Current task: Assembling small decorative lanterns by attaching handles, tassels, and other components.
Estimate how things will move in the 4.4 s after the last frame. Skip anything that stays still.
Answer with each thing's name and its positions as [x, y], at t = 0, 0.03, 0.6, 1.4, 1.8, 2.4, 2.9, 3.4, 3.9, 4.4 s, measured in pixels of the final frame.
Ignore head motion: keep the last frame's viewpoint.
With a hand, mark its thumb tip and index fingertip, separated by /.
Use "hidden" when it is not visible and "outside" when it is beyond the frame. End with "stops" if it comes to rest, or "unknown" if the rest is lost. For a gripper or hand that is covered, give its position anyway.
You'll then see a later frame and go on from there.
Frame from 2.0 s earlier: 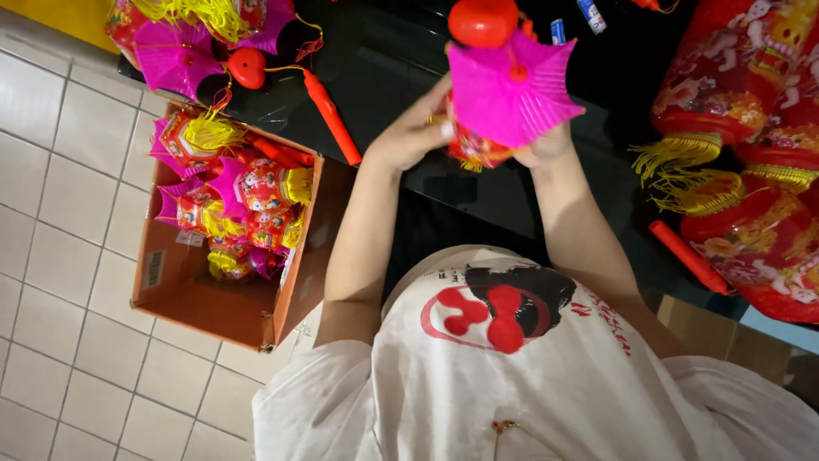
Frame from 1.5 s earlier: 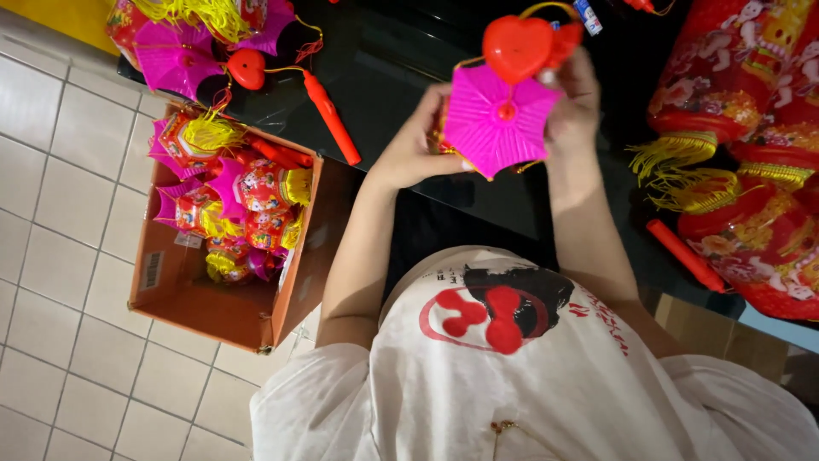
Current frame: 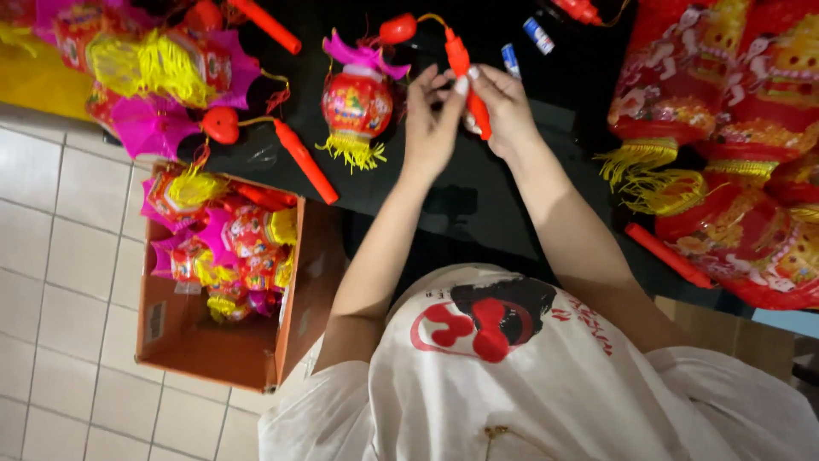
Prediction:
red tube lantern handle: [470, 90] [469, 88] [471, 79] [469, 53] [469, 52] [468, 55] [494, 40] [421, 43] [459, 68] [467, 72]
blue and white battery: [511, 60] [511, 60] [511, 60] [511, 60] [511, 60] [511, 60] [511, 60] [511, 60] [512, 44] [487, 65]
left hand: [459, 88]/[437, 68] [460, 76]/[449, 58] [457, 50]/[472, 33] [429, 38]/[436, 19] [425, 37]/[435, 18] [430, 40]/[441, 20] [406, 23]/[421, 14] [418, 30]/[414, 42] [447, 41]/[453, 66] [462, 46]/[456, 69]
right hand: [471, 73]/[454, 75] [472, 71]/[457, 74] [471, 66]/[458, 76] [488, 70]/[494, 54] [492, 70]/[492, 54] [502, 62]/[494, 57] [508, 63]/[519, 47] [496, 62]/[513, 38] [519, 49]/[518, 33] [481, 65]/[489, 62]

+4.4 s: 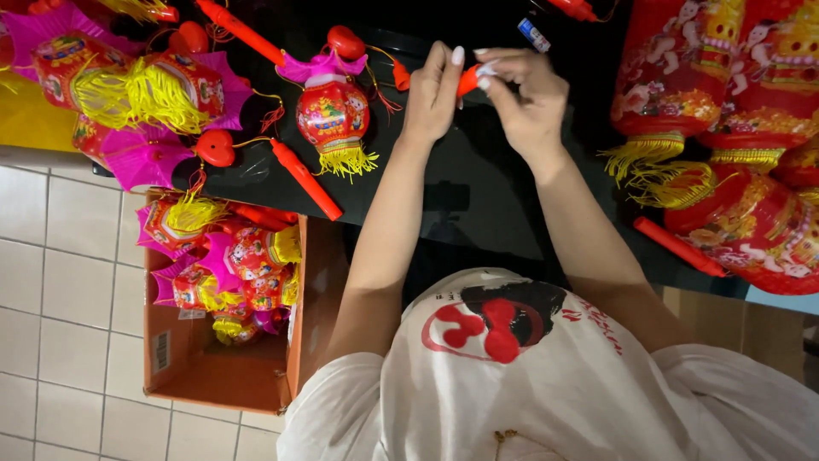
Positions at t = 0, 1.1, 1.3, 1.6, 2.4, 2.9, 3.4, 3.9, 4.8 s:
red tube lantern handle: [466, 82] [463, 76] [460, 77] [446, 54] [482, 59] [489, 67] [509, 81] [515, 80] [513, 92]
blue and white battery: [534, 35] [495, 57] [477, 41] [453, 21] [486, 7] [473, 37] hidden hidden hidden
left hand: [459, 56]/[454, 79] [455, 51]/[453, 73] [452, 52]/[451, 75] [440, 44]/[449, 47] [421, 66]/[408, 53] [459, 47]/[451, 47] [485, 52]/[483, 35] [494, 62]/[495, 29] [491, 75]/[495, 43]
right hand: [480, 75]/[490, 72] [505, 62]/[515, 41] [481, 75]/[470, 62] [485, 64]/[486, 47] [480, 74]/[467, 45] [492, 94]/[488, 60] [520, 104]/[529, 72] [528, 103]/[529, 74] [532, 96]/[526, 81]

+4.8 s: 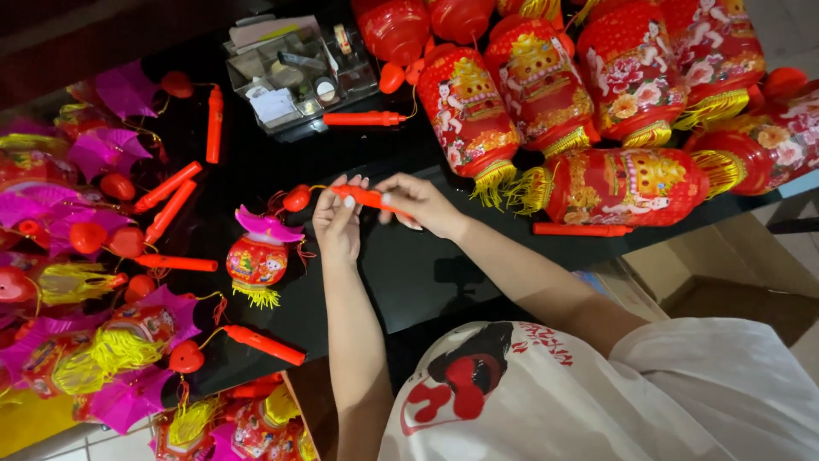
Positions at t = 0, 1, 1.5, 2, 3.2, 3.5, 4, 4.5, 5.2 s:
red tube lantern handle: [374, 201] [397, 211] [392, 217] [390, 216] [385, 215] [385, 217] [385, 219] [375, 205] [379, 197]
left hand: [353, 199]/[344, 178] [370, 208]/[361, 186] [364, 207]/[357, 185] [367, 205]/[359, 185] [370, 209]/[368, 192] [369, 211]/[369, 196] [369, 213]/[367, 198] [363, 199]/[354, 195] [380, 227]/[359, 201]
right hand: [385, 198]/[376, 191] [394, 202]/[383, 203] [388, 201]/[370, 209] [380, 208]/[370, 210] [385, 198]/[386, 214] [386, 201]/[382, 218] [386, 201]/[380, 222] [375, 214]/[370, 195] [379, 203]/[374, 185]

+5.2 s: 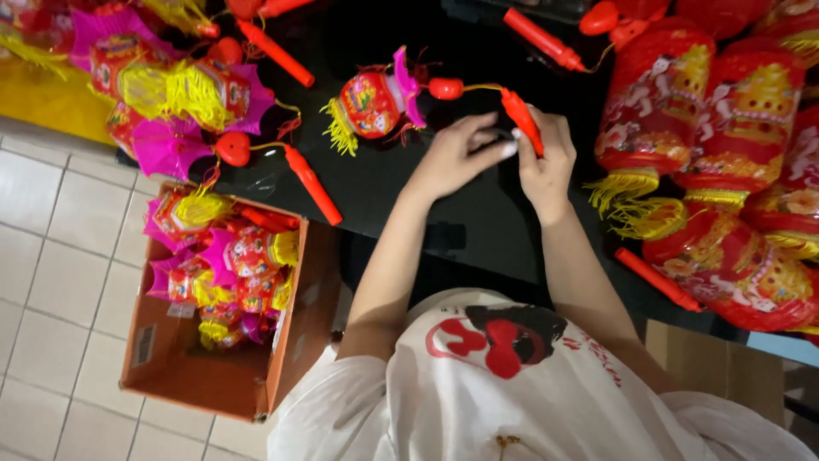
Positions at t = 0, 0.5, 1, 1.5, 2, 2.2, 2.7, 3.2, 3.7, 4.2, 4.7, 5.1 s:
small red lantern with magenta roof: [374, 104] [430, 113] [451, 137] [389, 120] stops
red tube lantern handle: [525, 124] [539, 127] [539, 138] [529, 160] [519, 147] [525, 160] [531, 151] [526, 153] [530, 154] [509, 170] [576, 113] [487, 162]
left hand: [508, 152]/[499, 115] [449, 139]/[420, 82] [455, 123]/[436, 122] [533, 178]/[517, 147] [508, 130]/[519, 117] [498, 133]/[511, 121] [499, 129]/[512, 113] [493, 128]/[506, 113] [496, 126]/[511, 112] [466, 106]/[487, 102] [468, 111]/[491, 112] [475, 110]/[495, 107]
right hand: [522, 130]/[529, 109] [541, 123]/[541, 111] [556, 123]/[535, 111] [533, 149]/[526, 141] [530, 167]/[523, 163] [526, 175]/[536, 153] [561, 175]/[556, 153] [548, 173]/[539, 173] [543, 174]/[548, 159] [511, 185]/[510, 181] [590, 110]/[631, 72] [466, 176]/[483, 135]

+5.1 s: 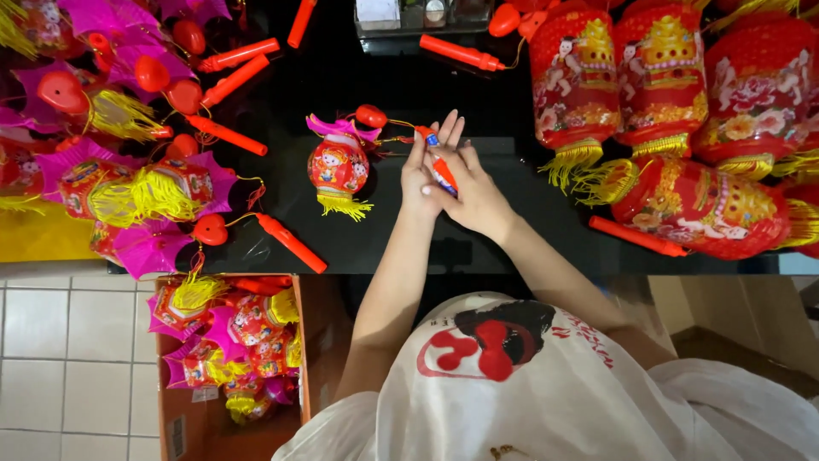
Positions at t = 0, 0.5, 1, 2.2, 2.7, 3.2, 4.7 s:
red tube lantern handle: [444, 174] [464, 129] [489, 132] [465, 159] [468, 151] stops
blue and white battery: [443, 183] hidden hidden [479, 130] stops
blue and white battery: [433, 141] [446, 125] [474, 104] stops
left hand: [421, 131]/[438, 123] [415, 132]/[432, 118] [437, 134]/[443, 117] [433, 139]/[436, 119] [432, 138]/[433, 115] [432, 138]/[431, 115] [438, 143]/[435, 117]
right hand: [429, 192]/[432, 152] [452, 133]/[452, 120] [482, 116]/[480, 107] [473, 175]/[475, 160] [482, 167]/[491, 169] [472, 175]/[488, 157] [500, 158]/[493, 185]

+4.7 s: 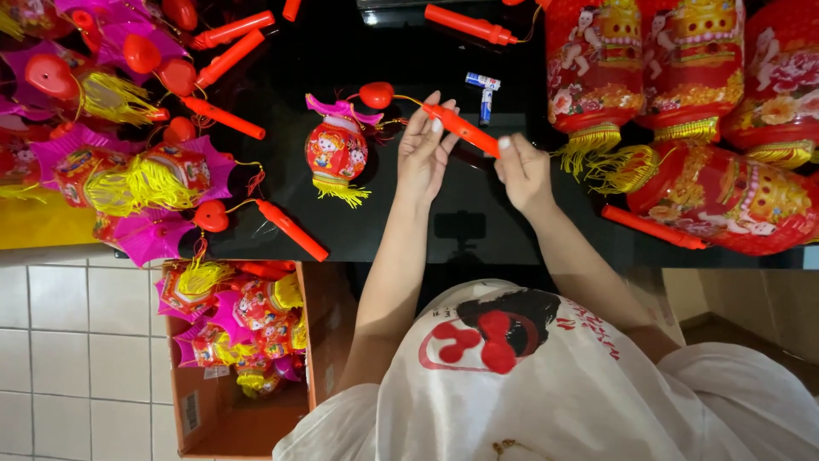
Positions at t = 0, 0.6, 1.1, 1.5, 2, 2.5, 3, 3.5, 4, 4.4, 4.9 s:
small red lantern with magenta roof: [337, 150] [337, 150] [339, 144] [314, 209] [272, 352] [274, 386] [278, 398] [278, 398] [278, 398] [278, 398] hidden
red tube lantern handle: [468, 132] [479, 141] [485, 131] [487, 181] [390, 209] [257, 360] [278, 375] stops
small red lantern with magenta roof: [183, 172] [183, 172] [183, 172] [183, 172] [183, 172] [183, 172] [183, 172] [183, 172] [224, 183] [286, 201] [454, 188]
left hand: [439, 124]/[436, 95] [445, 124]/[442, 98] [459, 132]/[450, 101] [408, 240]/[412, 215] [321, 432]/[223, 401] [258, 402]/[253, 405] [224, 380]/[186, 427] [200, 179]/[178, 156] unknown
right hand: [505, 140]/[498, 168] [479, 154]/[485, 135] [500, 144]/[488, 138] [471, 210]/[463, 197] [324, 258]/[300, 272] [253, 388]/[218, 368] [292, 318]/[279, 315] [391, 179]/[386, 164] [388, 172]/[384, 155] [422, 238]/[452, 139] [462, 209]/[501, 134]

